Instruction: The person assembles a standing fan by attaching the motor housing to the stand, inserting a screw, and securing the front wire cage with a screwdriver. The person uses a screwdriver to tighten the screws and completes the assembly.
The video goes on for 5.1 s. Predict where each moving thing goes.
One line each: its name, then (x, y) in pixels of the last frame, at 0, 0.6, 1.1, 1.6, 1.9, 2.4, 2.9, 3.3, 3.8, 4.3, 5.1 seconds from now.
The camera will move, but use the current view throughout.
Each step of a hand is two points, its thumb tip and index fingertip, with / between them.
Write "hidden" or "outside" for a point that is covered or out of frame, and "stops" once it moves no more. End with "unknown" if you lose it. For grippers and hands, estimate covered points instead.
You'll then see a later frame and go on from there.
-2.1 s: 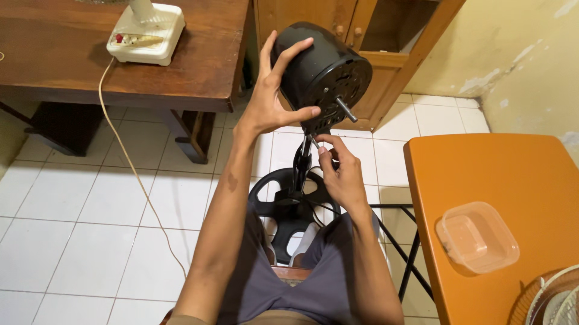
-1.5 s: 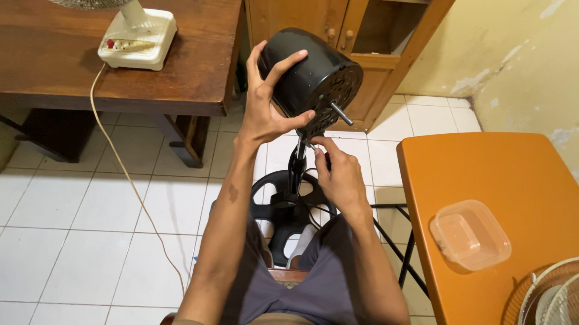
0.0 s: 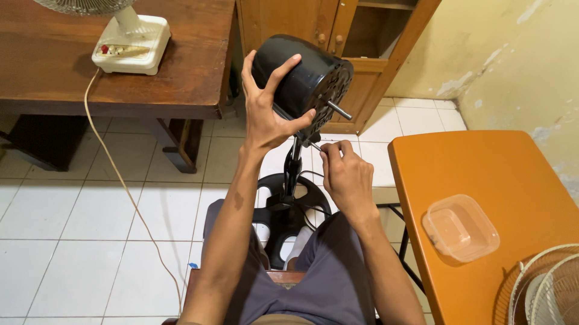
black-handled screwdriver: (324, 153) (328, 155) (333, 154) (336, 151) (334, 151) (334, 153) (333, 151) (333, 148) (330, 155) (348, 149) (354, 111)
left hand: (312, 114)/(295, 59) (312, 114)/(293, 59) (311, 112)/(292, 59) (311, 112)/(290, 59) (313, 109)/(289, 58) (312, 109)/(286, 59) (313, 110)/(287, 60) (313, 109)/(287, 60) (310, 111)/(287, 59) (281, 97)/(273, 71) (270, 88)/(270, 61)
right hand: (323, 153)/(325, 151) (323, 155)/(326, 149) (327, 158)/(334, 147) (332, 156)/(340, 145) (333, 149)/(336, 146) (333, 152)/(333, 151) (330, 149)/(334, 146) (330, 152)/(337, 146) (326, 153)/(327, 159) (352, 151)/(345, 153) (328, 109)/(335, 105)

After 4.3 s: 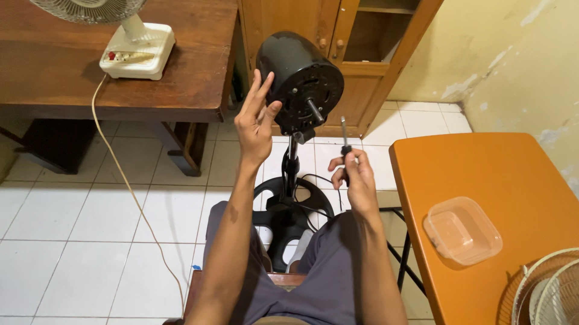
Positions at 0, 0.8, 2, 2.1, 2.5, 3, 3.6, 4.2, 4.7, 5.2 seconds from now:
black-handled screwdriver: (346, 151) (352, 114) (360, 104) (353, 102) (348, 99) (350, 105) (370, 100) (342, 93) (344, 94) (349, 112)
left hand: (279, 101)/(271, 75) (268, 92)/(268, 65) (320, 108)/(265, 57) (320, 109)/(265, 53) (328, 123)/(267, 54) (325, 125)/(270, 57) (318, 130)/(273, 59) (290, 80)/(293, 54) (290, 57)/(305, 60) (268, 88)/(273, 66)
right hand: (351, 153)/(344, 155) (326, 112)/(334, 108) (332, 97)/(338, 84) (333, 97)/(336, 85) (334, 100)/(337, 77) (329, 99)/(338, 82) (335, 97)/(353, 75) (312, 91)/(322, 72) (318, 90)/(321, 76) (323, 103)/(336, 80)

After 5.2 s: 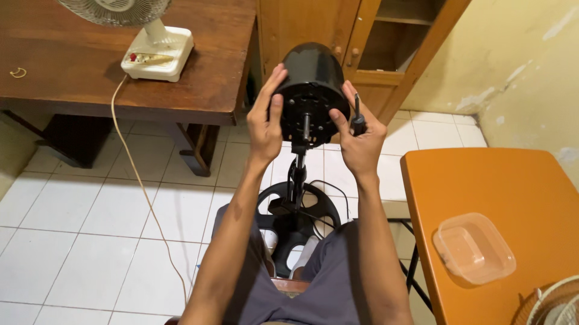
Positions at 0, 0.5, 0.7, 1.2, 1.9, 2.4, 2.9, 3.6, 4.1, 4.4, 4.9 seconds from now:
black-handled screwdriver: (358, 119) (389, 162) (420, 186) (545, 297) outside outside outside outside outside (454, 205) (292, 151)
black fan motor housing: (310, 92) (282, 73) stops
wire fan cage with open center ring: (556, 307) (556, 307) (556, 307) (556, 307) (556, 307) (556, 307) outside outside outside (504, 151) (281, 101)
left hand: (277, 93)/(283, 71) (331, 161)/(329, 152) (391, 175)/(395, 155) (535, 275)/(539, 267) outside outside outside outside outside (424, 179)/(433, 162) (283, 140)/(273, 129)
right hand: (331, 109)/(346, 86) (374, 154)/(373, 146) (405, 179)/(401, 176) (531, 281)/(524, 277) outside outside outside outside outside (446, 188)/(463, 180) (297, 147)/(289, 132)

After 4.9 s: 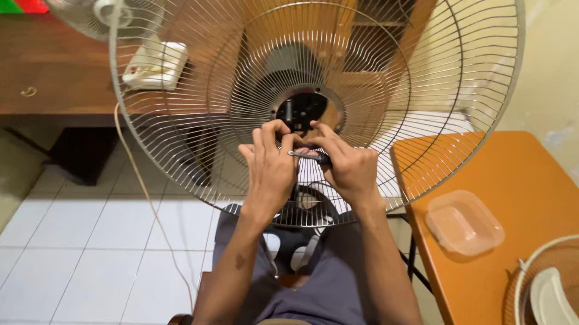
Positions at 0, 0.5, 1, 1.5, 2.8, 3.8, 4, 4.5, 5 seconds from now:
black-handled screwdriver: (317, 158) (306, 152) (309, 149) (310, 150) (520, 246) (488, 258) (487, 258) (487, 258) (492, 256)
wire fan cage with open center ring: (307, 113) (292, 113) (299, 115) (299, 118) stops
left hand: (309, 148)/(297, 139) (296, 146)/(289, 137) (296, 143)/(292, 135) (295, 147)/(291, 137) (481, 227)/(485, 223) (445, 231)/(449, 234) (448, 234)/(451, 236) (461, 240)/(459, 236) (462, 238)/(464, 233)
right hand: (320, 154)/(313, 140) (312, 151)/(304, 138) (317, 149)/(307, 137) (309, 151)/(306, 141) (498, 239)/(509, 241) (479, 249)/(488, 257) (480, 251)/(491, 257) stops

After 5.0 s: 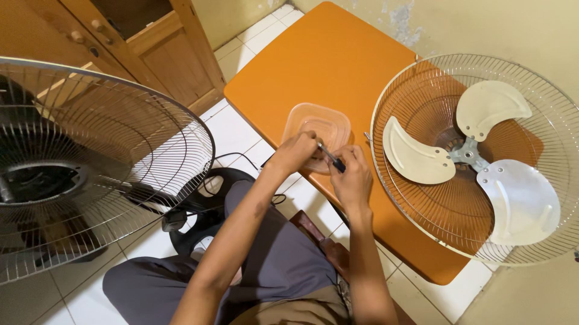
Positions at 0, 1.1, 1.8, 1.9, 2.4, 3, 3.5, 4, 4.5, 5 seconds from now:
black-handled screwdriver: (335, 160) (327, 145) (185, 175) (162, 177) (85, 182) (67, 176) (35, 167) (23, 164) (26, 169) (25, 174)
wire fan cage with open center ring: (36, 182) (36, 182) (36, 182) (36, 182) (40, 176) (18, 178) outside outside outside outside
small metal screw: hidden hidden (151, 175) (131, 178) (64, 195) (44, 185) outside outside outside outside
left hand: (316, 154)/(317, 148) (304, 138)/(315, 127) (108, 195)/(107, 188) (68, 204)/(67, 191) outside/(15, 202) outside outside outside outside outside
right hand: (328, 161)/(335, 158) (310, 140)/(315, 137) (157, 177)/(162, 171) (135, 184)/(140, 178) (60, 201)/(63, 162) (44, 187)/(40, 160) (4, 168)/outside outside outside (2, 174)/outside

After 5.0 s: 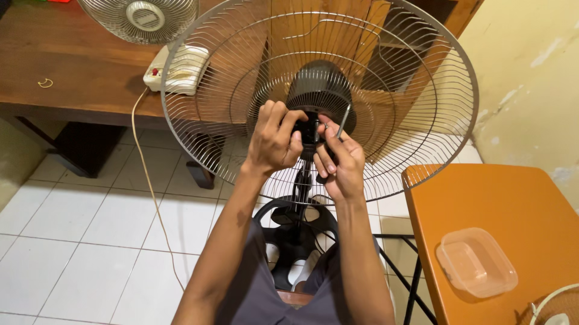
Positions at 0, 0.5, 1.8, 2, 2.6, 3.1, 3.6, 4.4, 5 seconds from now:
black-handled screwdriver: (337, 138) (345, 134) (347, 131) (350, 131) (349, 126) stops
wire fan cage with open center ring: (311, 124) (316, 122) stops
small metal screw: (325, 125) (334, 121) (335, 117) (335, 118) (331, 116) (332, 113) (334, 113) (331, 112) (329, 104)
left hand: (298, 129)/(300, 117) (304, 109)/(306, 90) (309, 108)/(310, 87) (310, 107)/(310, 86) (307, 107)/(304, 86) (312, 105)/(311, 86) stops
right hand: (333, 131)/(322, 118) (342, 126)/(330, 114) (344, 121)/(332, 111) (342, 123)/(332, 112) (337, 120)/(329, 111) (340, 117)/(330, 108) (340, 118)/(333, 108) (337, 116)/(330, 107) (332, 113)/(332, 106)

